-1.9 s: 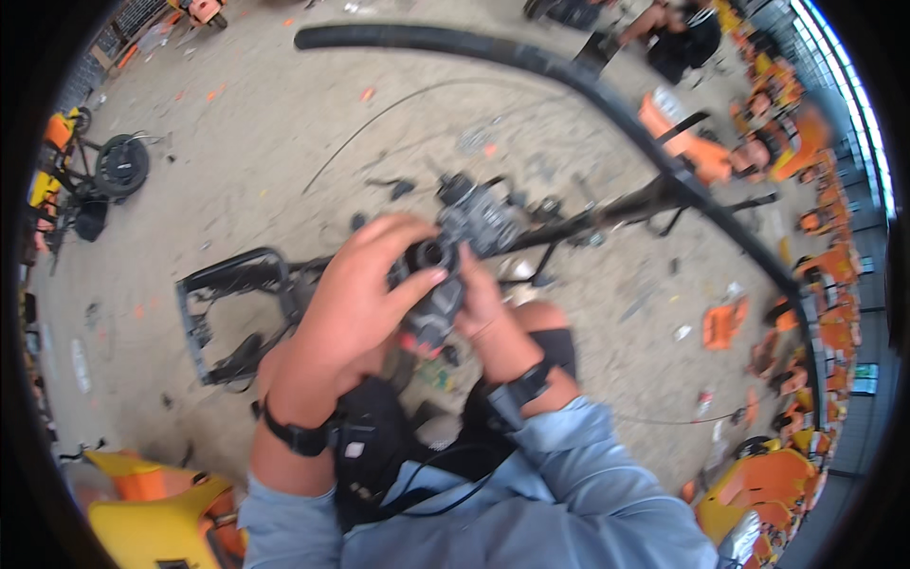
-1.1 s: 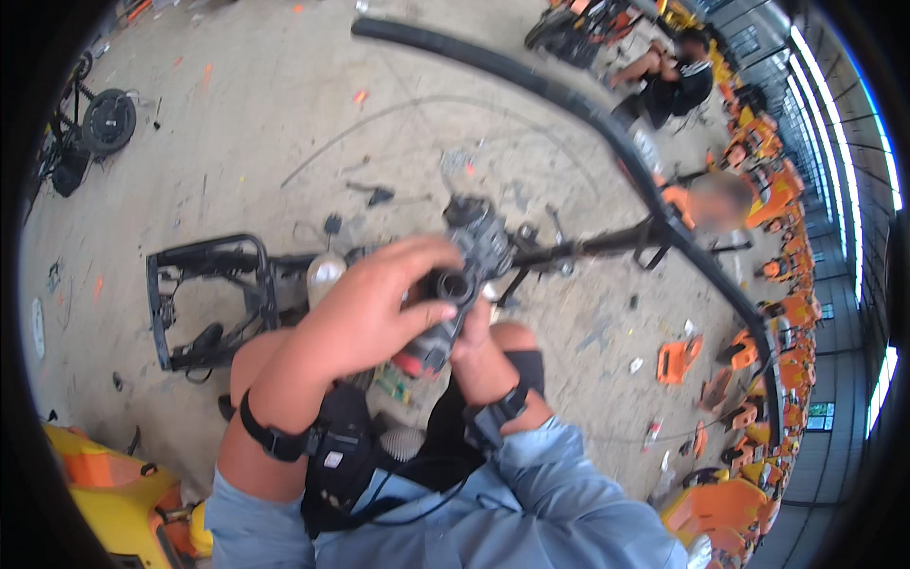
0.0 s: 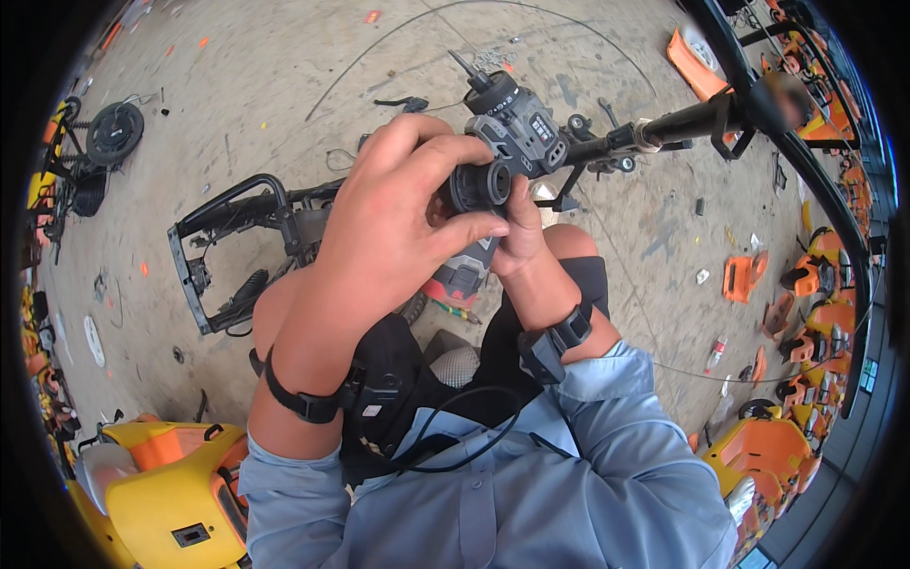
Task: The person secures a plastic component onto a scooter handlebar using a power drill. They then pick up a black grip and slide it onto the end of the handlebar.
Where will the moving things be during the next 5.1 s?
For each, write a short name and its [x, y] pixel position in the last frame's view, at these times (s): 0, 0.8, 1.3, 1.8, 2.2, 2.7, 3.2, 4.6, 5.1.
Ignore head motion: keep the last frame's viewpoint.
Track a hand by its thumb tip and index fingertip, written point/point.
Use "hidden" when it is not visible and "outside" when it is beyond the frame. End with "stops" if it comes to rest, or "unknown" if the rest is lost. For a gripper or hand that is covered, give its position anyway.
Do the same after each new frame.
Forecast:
grey cordless power drill: [516, 139] [524, 136] [523, 135] [529, 135] [528, 134] [512, 126] [528, 125] [520, 127] [520, 128]
black round plastic collar: [476, 185] [470, 177] [470, 178] [478, 179] [460, 148] outside outside outside outside
left hand: [477, 226]/[477, 161] [467, 221]/[473, 135] [476, 231]/[476, 134] [477, 229]/[476, 136] [456, 188]/[442, 106] outside outside outside outside
right hand: [526, 181]/[451, 154] [517, 181]/[447, 151] [515, 172]/[439, 156] [518, 170]/[446, 151] [519, 174]/[453, 139] [485, 149]/[454, 121] [501, 143]/[472, 119] [489, 139]/[470, 122] [482, 141]/[465, 126]

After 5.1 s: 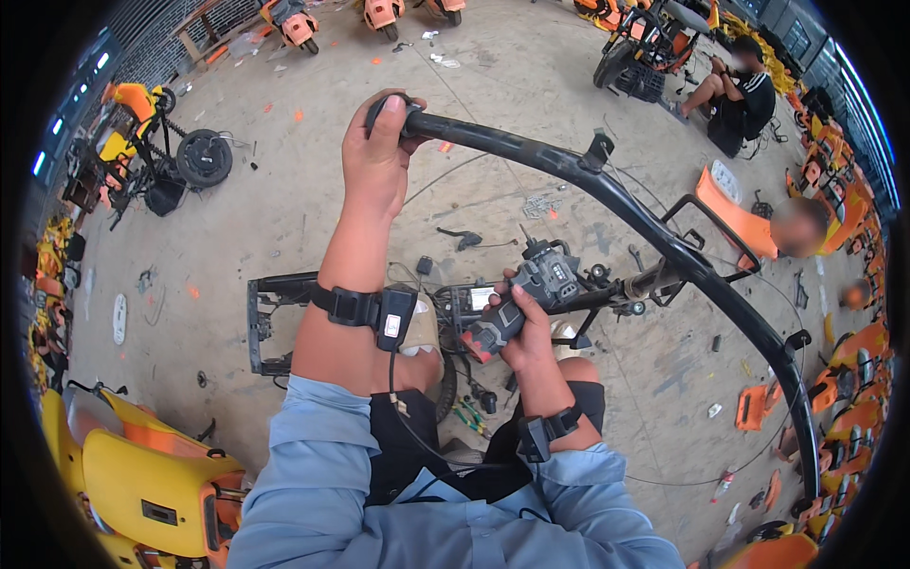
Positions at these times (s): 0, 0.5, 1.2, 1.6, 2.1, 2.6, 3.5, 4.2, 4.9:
grey cordless power drill: [545, 280] [513, 266] [484, 252] [484, 301] [514, 292] [510, 294] [502, 322] [497, 318] [490, 320]
black round plastic collar: [390, 118] [419, 121] [422, 217] [426, 270] [396, 277] [397, 262] [387, 252] [380, 246] [373, 256]
left hand: [392, 100]/[404, 91] [361, 102]/[426, 93] [403, 153]/[438, 157] [399, 198]/[441, 229] [336, 288]/[411, 209] [341, 261]/[408, 220] [326, 228]/[394, 210] [329, 207]/[388, 210] [333, 210]/[383, 216]
right hand: [515, 288]/[505, 273] [445, 254]/[452, 242] [437, 271]/[446, 258] [451, 312]/[481, 271] [466, 316]/[474, 301] [458, 315]/[467, 294] [448, 342]/[452, 310] stops

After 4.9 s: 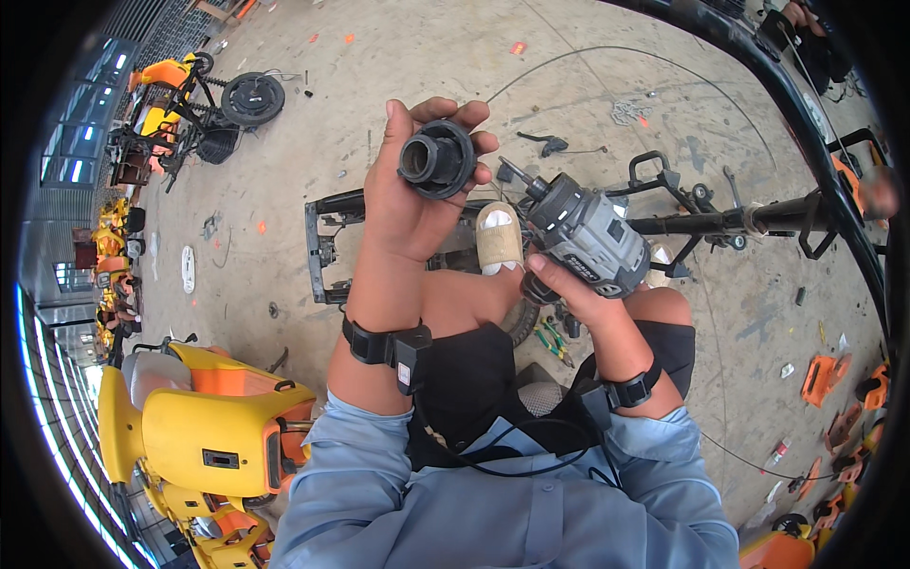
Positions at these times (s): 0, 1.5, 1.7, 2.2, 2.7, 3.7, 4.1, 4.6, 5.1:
grey cordless power drill: [586, 239] [614, 230] [632, 224] [646, 227] [628, 225] [595, 226] [614, 204] [619, 198] [609, 190]
black round plastic collar: [435, 158] [516, 181] [554, 200] [556, 196] [551, 192] [528, 206] [545, 200] [549, 192] [539, 185]
left hand: [376, 107]/[444, 107] [487, 153]/[516, 127] [550, 211]/[553, 144] [560, 233]/[557, 147] [551, 215]/[557, 161] [526, 147]/[531, 198] [544, 181]/[533, 166] [554, 226]/[539, 159] [536, 219]/[534, 154]
right hand: [530, 263]/[536, 226] [541, 249]/[552, 204] [555, 237]/[566, 202] [566, 223]/[585, 191] [560, 221]/[572, 193] [537, 238]/[555, 202] [556, 222]/[570, 190] [562, 215]/[577, 185] [574, 200]/[562, 194]

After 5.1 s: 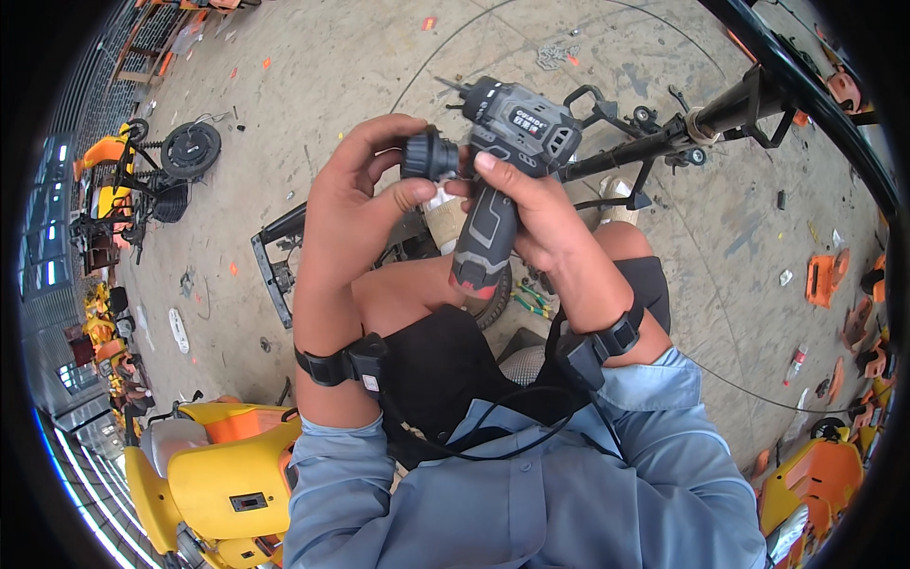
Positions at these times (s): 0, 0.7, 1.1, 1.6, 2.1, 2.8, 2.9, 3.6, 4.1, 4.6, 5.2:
grey cordless power drill: [518, 137] [551, 157] [562, 152] [562, 153] [563, 149] [562, 158] [554, 178] [538, 174] [503, 185] [503, 185] hidden
black round plastic collar: [429, 155] [442, 171] [446, 160] [447, 160] [451, 160] [414, 125] [414, 128] [403, 137] [434, 140] [409, 156] [412, 164]
left hand: [435, 192]/[416, 126] [426, 161]/[430, 144] [443, 185]/[431, 138] [451, 196]/[432, 137] [455, 197]/[437, 135] [429, 159]/[388, 109] [432, 160]/[391, 110] [428, 165]/[393, 112] [420, 189]/[396, 125] [402, 199]/[382, 138] [404, 205]/[384, 160]
right hand: [478, 159]/[469, 156] [461, 189]/[473, 141] [472, 176]/[478, 137] [474, 174]/[477, 140] [476, 172]/[489, 134] [538, 179]/[543, 180] [535, 203]/[540, 207] [528, 214]/[544, 194] [484, 129]/[477, 113] [432, 187]/[436, 129] [431, 193]/[440, 136]

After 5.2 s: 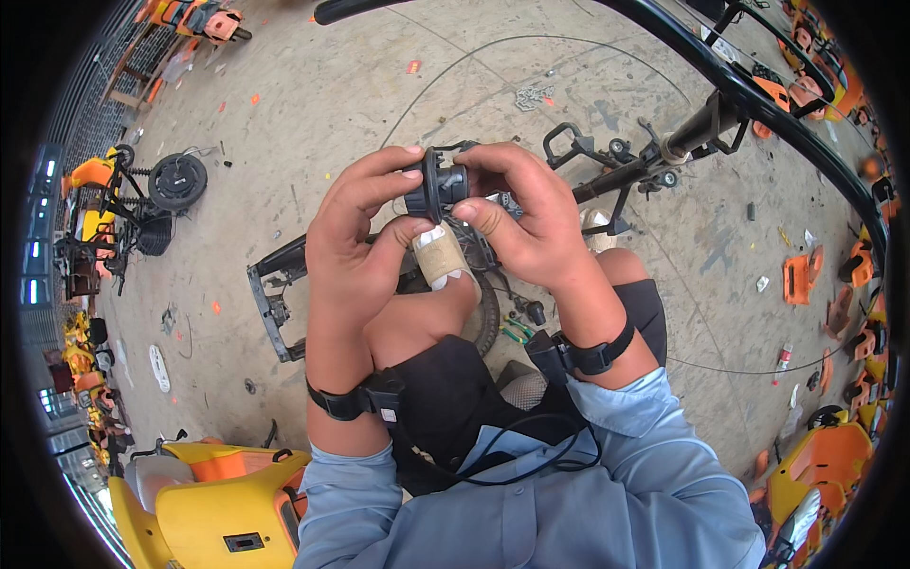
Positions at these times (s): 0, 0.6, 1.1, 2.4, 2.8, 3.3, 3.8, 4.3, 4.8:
black round plastic collar: [437, 186] [435, 189] [438, 192] [439, 187] [444, 191] [455, 197] [463, 203] [445, 180] [381, 178]
left hand: [425, 226]/[416, 180] [428, 222]/[416, 195] [430, 225]/[425, 204] [431, 224]/[422, 170] [439, 231]/[426, 173] [442, 235]/[443, 191] [444, 235]/[457, 208] [438, 220]/[420, 159] [321, 164]/[369, 153]
right hand: [454, 212]/[462, 162] [452, 209]/[462, 167] [457, 198]/[467, 181] [459, 184]/[475, 176] [465, 169]/[486, 193] [477, 152]/[470, 211] [478, 155]/[478, 214] [503, 141]/[486, 175] [424, 206]/[395, 145]

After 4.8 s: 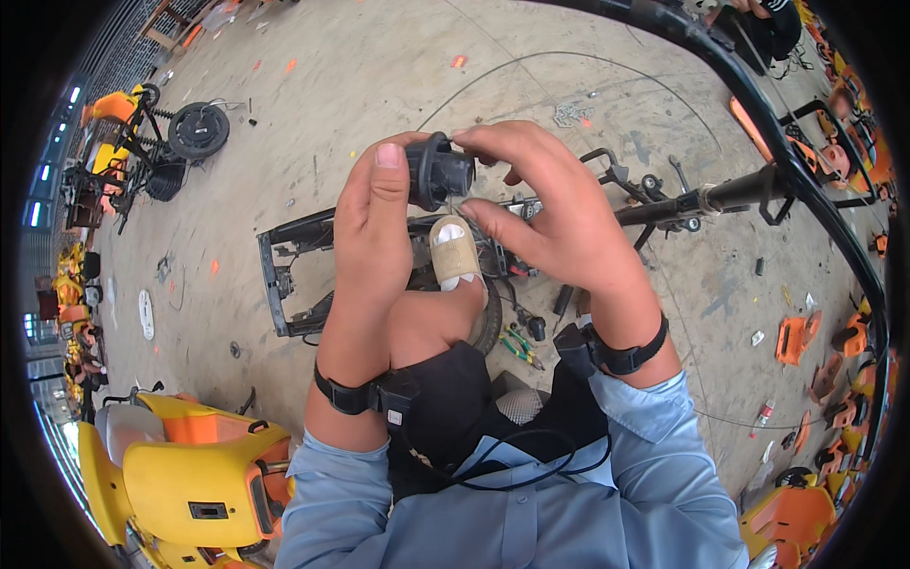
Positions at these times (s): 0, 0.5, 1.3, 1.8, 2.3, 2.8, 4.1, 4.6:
black round plastic collar: [439, 172] [437, 153] [429, 163] [425, 159] [435, 156] [455, 157] [439, 124] [406, 126]
left hand: [380, 144]/[426, 143] [389, 116]/[431, 136] [393, 132]/[424, 151] [388, 136]/[412, 138] [421, 147]/[417, 131] [453, 186]/[434, 129] [439, 167]/[411, 127] [429, 141]/[399, 108]
right hand: [477, 211]/[465, 142] [460, 185]/[467, 141] [445, 163]/[454, 174] [444, 147]/[451, 180] [457, 128]/[465, 177] [478, 122]/[482, 174] unknown

